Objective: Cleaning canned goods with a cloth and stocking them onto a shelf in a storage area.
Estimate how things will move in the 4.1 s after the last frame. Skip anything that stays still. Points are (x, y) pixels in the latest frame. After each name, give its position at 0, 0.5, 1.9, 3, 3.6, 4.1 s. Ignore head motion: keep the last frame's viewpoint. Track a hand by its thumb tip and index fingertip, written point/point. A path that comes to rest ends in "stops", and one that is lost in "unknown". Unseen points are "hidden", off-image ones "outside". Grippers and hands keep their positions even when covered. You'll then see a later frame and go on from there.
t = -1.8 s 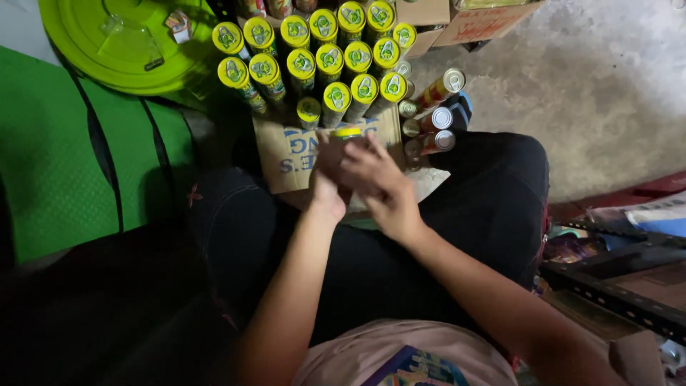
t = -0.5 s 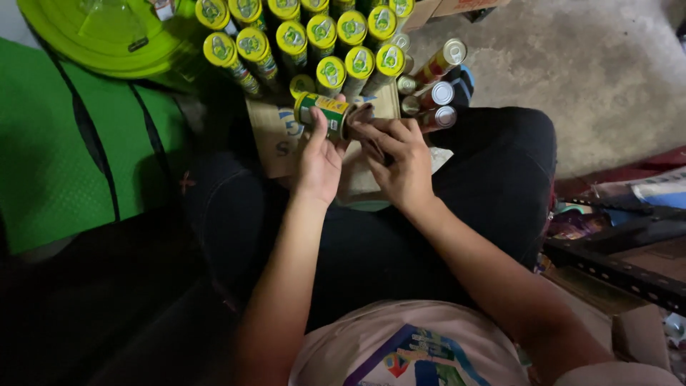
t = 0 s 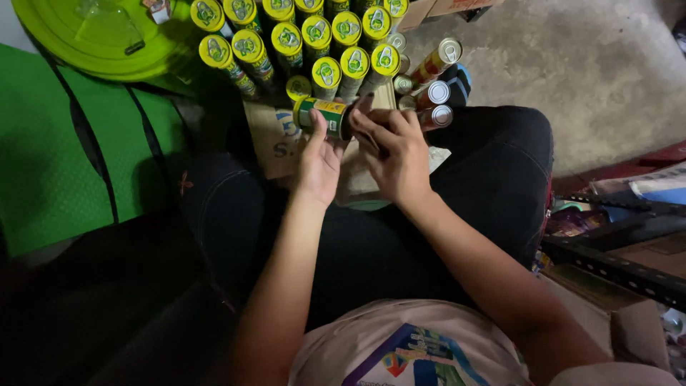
brown cloth: (366, 127) (362, 128) (362, 142) (374, 129) (370, 132) (363, 149)
green and yellow sardine can: (323, 117) (324, 115) (336, 126) stops
left hand: (314, 117)/(333, 102) (318, 113)/(335, 99) (345, 135)/(348, 99) (344, 140)/(348, 102) stops
right hand: (365, 156)/(353, 115) (361, 164)/(355, 126) (360, 165)/(358, 145) (375, 149)/(359, 118) (369, 153)/(358, 122) (355, 163)/(347, 135)

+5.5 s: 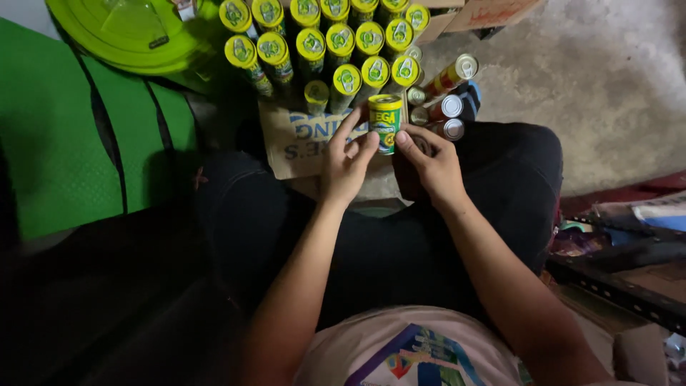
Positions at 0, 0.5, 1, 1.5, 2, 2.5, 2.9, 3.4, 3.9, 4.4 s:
brown cloth: (409, 172) (428, 110) outside outside outside outside outside outside (433, 85) (400, 142)
green and yellow sardine can: (385, 122) (400, 54) hidden hidden hidden hidden hidden hidden hidden hidden
left hand: (375, 134)/(364, 106) (388, 89)/(372, 41) outside outside outside outside outside outside (258, 49)/(252, 6) (329, 110)/(305, 88)
right hand: (400, 137)/(396, 130) (404, 92)/(399, 67) outside outside outside outside outside unknown

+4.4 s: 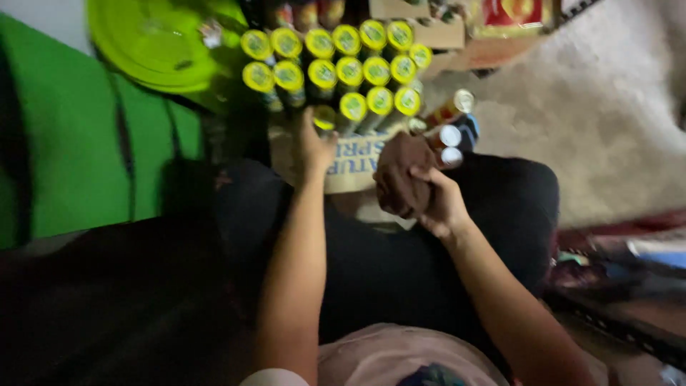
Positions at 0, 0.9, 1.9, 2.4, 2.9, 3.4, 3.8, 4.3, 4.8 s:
brown cloth: (403, 175) (403, 153) (409, 161) (428, 165) (421, 171) (426, 179) (434, 172) (433, 165) (407, 170)
green and yellow sardine can: (324, 121) (394, 171) (392, 174) (391, 160) (383, 166) (390, 170) (384, 158) (383, 145) (389, 157)
left hand: (333, 131)/(310, 107) (382, 150)/(396, 139) (379, 152)/(389, 139) (409, 156)/(405, 138) (386, 144)/(387, 137) (410, 165)/(406, 155) (385, 140)/(385, 132) (367, 131)/(381, 131) (374, 146)/(383, 137)
right hand: (419, 170)/(393, 161) (422, 157)/(424, 143) (401, 174)/(400, 152) (419, 170)/(427, 159) (414, 187)/(419, 163) (417, 177)/(418, 173) (448, 148)/(438, 149) (450, 144)/(437, 136) (400, 185)/(401, 167)

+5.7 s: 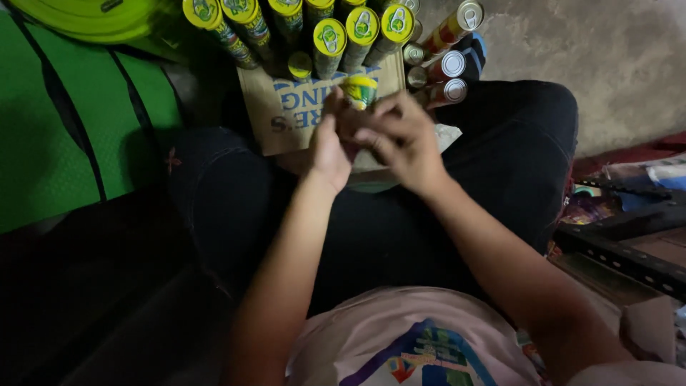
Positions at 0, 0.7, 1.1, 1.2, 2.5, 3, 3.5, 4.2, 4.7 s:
brown cloth: (362, 124) (385, 97) (390, 82) (363, 122) (375, 100) (368, 107) (350, 121) (384, 107) (365, 119)
green and yellow sardine can: (357, 105) (362, 116) (366, 120) (352, 109) (352, 123) (351, 118) (342, 121) (338, 97) (332, 92)
left hand: (336, 96)/(357, 92) (337, 93)/(365, 92) (337, 91)/(365, 88) (326, 84)/(361, 86) (326, 88)/(359, 90) (325, 83)/(358, 85) (316, 93)/(346, 91) (318, 85)/(349, 85) (310, 85)/(342, 86)
right hand: (359, 142)/(362, 126) (372, 115)/(376, 99) (378, 104)/(387, 96) (360, 136)/(366, 120) (368, 124)/(373, 108) (361, 126)/(366, 107) (351, 141)/(356, 125) (380, 107)/(384, 100) (364, 137)/(361, 112)

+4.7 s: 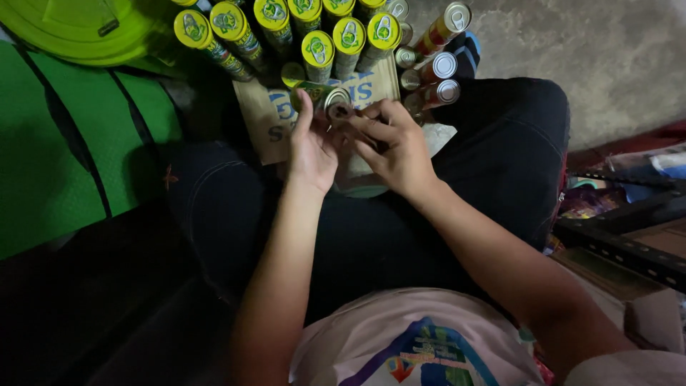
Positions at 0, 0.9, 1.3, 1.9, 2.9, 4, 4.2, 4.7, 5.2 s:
brown cloth: (354, 127) (371, 115) (372, 118) (374, 133) (376, 130) (381, 138) (392, 143) (397, 146) (380, 142)
green and yellow sardine can: (323, 101) (323, 101) (329, 101) (329, 103) (333, 106) (346, 107) (359, 112) (364, 118) (350, 118)
left hand: (299, 96)/(332, 95) (311, 99)/(332, 89) (316, 97)/(336, 87) (322, 102)/(330, 90) (350, 120)/(344, 83) (345, 119)/(372, 85) (355, 119)/(379, 92) (355, 125)/(374, 102) (353, 130)/(355, 100)
right hand: (354, 143)/(349, 119) (361, 125)/(367, 105) (364, 121)/(376, 108) (362, 126)/(366, 114) (372, 121)/(371, 106) (383, 106)/(376, 104) (400, 93)/(381, 94) (391, 93)/(380, 105) (367, 130)/(370, 120)

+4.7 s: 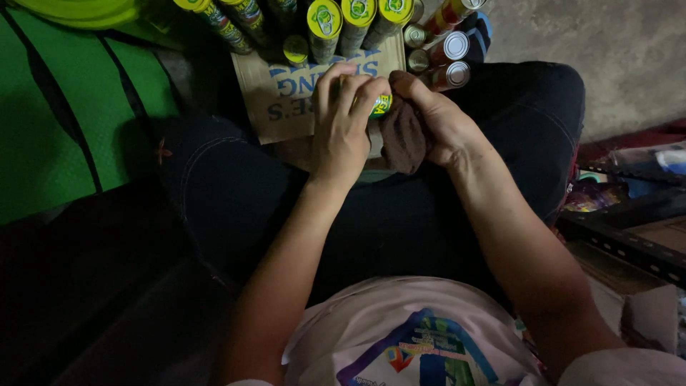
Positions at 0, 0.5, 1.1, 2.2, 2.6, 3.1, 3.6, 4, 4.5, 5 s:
brown cloth: (404, 133) (387, 128) (387, 127) (392, 117) (376, 115) (376, 113) (373, 124) (392, 126) (396, 151) (392, 146)
green and yellow sardine can: (372, 102) (357, 101) (339, 105) (345, 88) (327, 97) (329, 96) (329, 96) (335, 80) (348, 85) (350, 97)
left hand: (362, 109)/(384, 85) (359, 114)/(364, 82) (366, 121)/(352, 79) (345, 83)/(340, 70) (314, 70)/(340, 93) (325, 70)/(346, 92) (320, 75)/(339, 91) (308, 71)/(341, 72) (331, 91)/(348, 81) (326, 91)/(344, 75)
right hand: (401, 76)/(388, 88) (374, 114)/(377, 104) (375, 112)/(377, 101) (375, 120)/(382, 104) (372, 135)/(365, 96) (369, 131)/(362, 95) (372, 131)/(361, 104) (393, 95)/(397, 99) (392, 118)/(381, 109) (370, 115)/(371, 105)

